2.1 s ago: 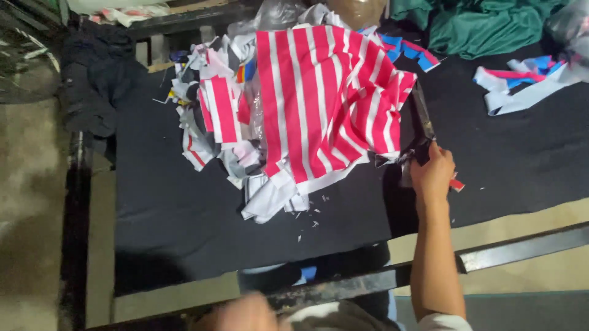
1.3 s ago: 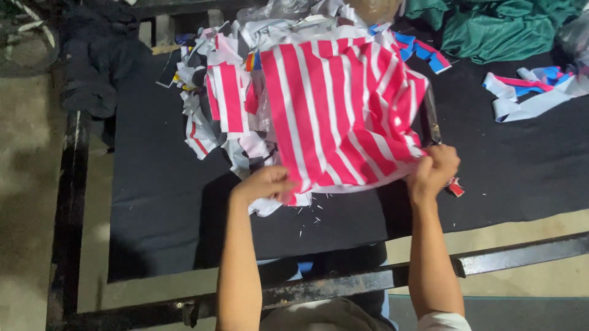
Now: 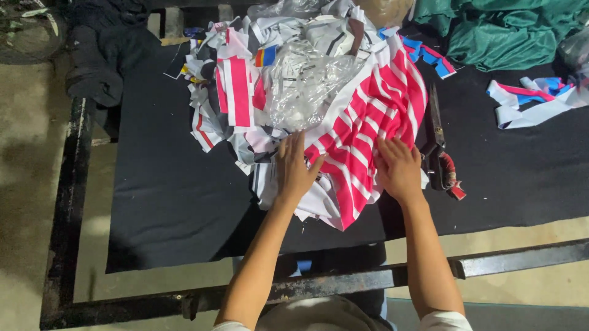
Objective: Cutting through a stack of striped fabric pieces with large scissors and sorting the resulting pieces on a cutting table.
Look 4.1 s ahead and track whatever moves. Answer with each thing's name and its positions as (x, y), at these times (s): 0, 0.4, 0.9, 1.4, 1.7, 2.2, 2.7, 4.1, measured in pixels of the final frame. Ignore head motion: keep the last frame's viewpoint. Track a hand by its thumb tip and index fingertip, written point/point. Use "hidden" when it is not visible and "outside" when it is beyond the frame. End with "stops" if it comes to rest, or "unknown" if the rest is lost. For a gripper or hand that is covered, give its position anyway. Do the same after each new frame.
pink and white striped fabric piece: (370, 131) (374, 137) (380, 139) (390, 175) (394, 180) (372, 161) (351, 91) (356, 107)
large scissors with cloth-wrapped handles: (439, 140) (439, 140) (439, 140) (439, 140) (439, 140) (439, 140) (439, 140) (446, 165)
left hand: (326, 156)/(308, 135) (332, 171)/(334, 165) (352, 175)/(364, 167) (338, 185)/(345, 183) (316, 201)/(320, 179) (300, 156)/(295, 148) (289, 132)/(263, 126) (307, 152)/(301, 144)
right hand: (379, 157)/(380, 136) (376, 164)/(374, 145) (373, 164)/(373, 139) (431, 148)/(442, 148) (458, 154)/(476, 149) (447, 100)/(452, 83) (367, 119)/(380, 96) (434, 167)/(453, 161)

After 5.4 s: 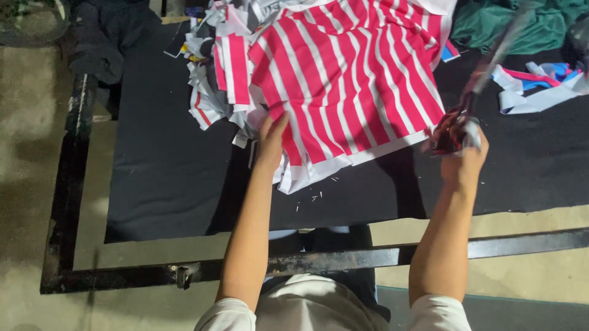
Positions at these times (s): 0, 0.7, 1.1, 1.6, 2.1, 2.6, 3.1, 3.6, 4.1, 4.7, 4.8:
pink and white striped fabric piece: (350, 83) (346, 79) (345, 75) (344, 68) (345, 70) stops
large scissors with cloth-wrapped handles: (469, 97) (360, 123) (402, 102) (344, 182) (329, 197) (312, 191) (309, 181) (311, 176) (311, 172) stops
left hand: (287, 115)/(284, 107) (297, 118)/(290, 111) (291, 119)/(288, 121) (280, 104)/(285, 109) (288, 106)/(294, 110) (291, 109)/(293, 113) (283, 113)/(283, 111) (288, 117)/(286, 111) (286, 117)/(287, 112) (288, 116)/(279, 104) (287, 117)/(275, 112)
right hand: (455, 121)/(447, 123) (362, 175)/(349, 158) (399, 167)/(369, 152) (382, 227)/(352, 226) (366, 255)/(361, 259) (339, 235)/(317, 234) (329, 224)/(319, 228) (330, 218)/(329, 228) (328, 213)/(329, 223) (332, 215)/(335, 226) (331, 209)/(337, 225)

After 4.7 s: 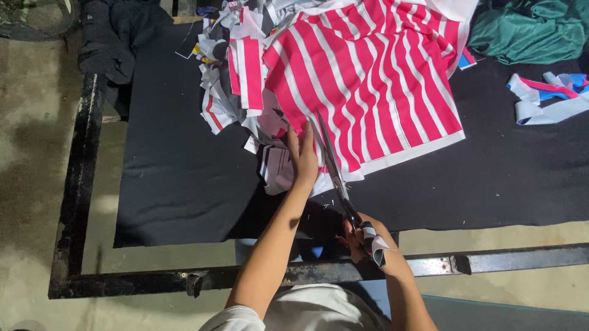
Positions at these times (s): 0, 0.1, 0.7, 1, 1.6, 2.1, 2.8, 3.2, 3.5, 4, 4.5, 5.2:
left hand: (306, 126)/(296, 113) (305, 127)/(290, 119) (301, 127)/(286, 120) (302, 127)/(295, 117) (301, 127)/(297, 115) (302, 128)/(298, 118) (302, 129)/(292, 122) (302, 129)/(296, 121) (302, 129)/(301, 120) stops
right hand: (351, 229)/(353, 240) (351, 224)/(356, 239) (346, 235)/(345, 234) (345, 233)/(352, 237) (350, 235)/(356, 238) (355, 243)/(363, 238) (360, 235)/(361, 240) (354, 236)/(363, 243) (349, 236)/(363, 243) (343, 220)/(349, 224) (356, 215)/(354, 227) (352, 201)/(356, 219)

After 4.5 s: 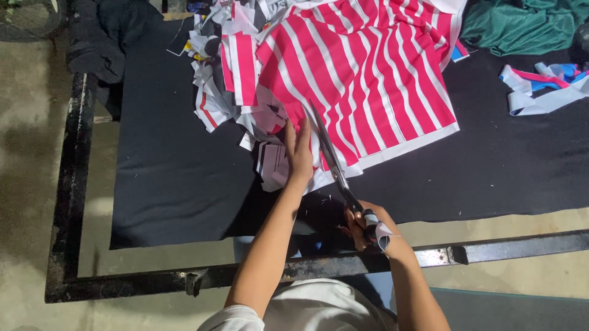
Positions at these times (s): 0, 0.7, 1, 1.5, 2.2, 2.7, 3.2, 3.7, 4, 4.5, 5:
large scissors with cloth-wrapped handles: (339, 177) (335, 172) (330, 172) (330, 171) stops
left hand: (307, 128)/(299, 113) (301, 114)/(297, 112) (294, 121)/(296, 121) (298, 122)/(298, 120) (300, 125)/(302, 121) stops
right hand: (354, 209)/(353, 221) (350, 195)/(355, 213) (341, 202)/(347, 215) (337, 205)/(345, 218) (343, 196)/(345, 210) (336, 206)/(344, 221) (332, 206)/(341, 217) (335, 211)/(341, 219) stops

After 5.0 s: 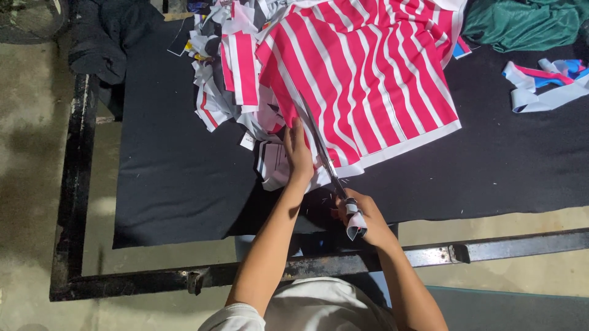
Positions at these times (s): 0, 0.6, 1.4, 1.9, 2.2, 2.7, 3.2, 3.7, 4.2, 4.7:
pink and white striped fabric piece: (360, 76) (360, 76) (360, 76) (358, 77) (359, 80) (359, 75) (360, 80) (362, 79) (359, 85) (360, 116)
large scissors with cloth-wrapped handles: (329, 166) (331, 167) (331, 169) (368, 196) (447, 158) (481, 108) (477, 118) (502, 128) stops
left hand: (297, 126)/(302, 121) (299, 126)/(305, 121) (297, 127)/(303, 122) (296, 119)/(284, 120) (288, 117)/(279, 114) (289, 113)/(277, 113) (295, 116)/(292, 116) (295, 116)/(282, 110) (309, 125)/(306, 132) (298, 118)/(288, 114)
right hand: (336, 208)/(343, 220) (336, 200)/(343, 220) (337, 198)/(342, 217) (399, 249)/(385, 239) (438, 195)/(439, 191) (468, 140)/(485, 133) (478, 154)/(482, 141) (439, 135)/(446, 129) (392, 159)/(393, 153) (401, 140)/(412, 122)

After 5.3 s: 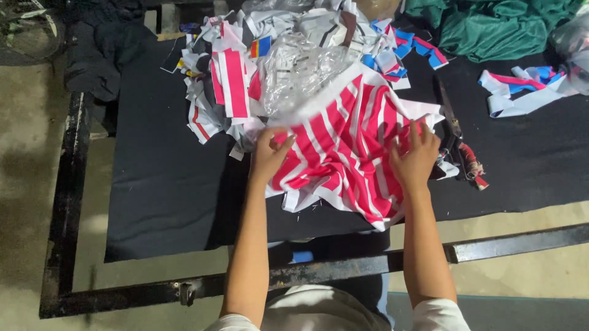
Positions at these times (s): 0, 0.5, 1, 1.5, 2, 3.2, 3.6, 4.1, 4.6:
pink and white striped fabric piece: (348, 145) (356, 157) (384, 164) (350, 94) (349, 100) (347, 116) (354, 116) (359, 120) (362, 120)
left hand: (298, 139)/(292, 132) (304, 140)/(301, 135) (301, 171)/(297, 164) (288, 103)/(255, 80) (289, 124)/(266, 114) (284, 130)/(266, 110) (291, 128)/(266, 113) (302, 136)/(280, 124) (301, 136)/(287, 121)
right hand: (395, 143)/(408, 126) (418, 141)/(418, 137) (485, 111)/(473, 110) (410, 80)/(432, 48) (352, 137)/(364, 117) (373, 135)/(381, 118) (375, 131)/(394, 116) (371, 131)/(387, 114) (332, 69)/(334, 50)

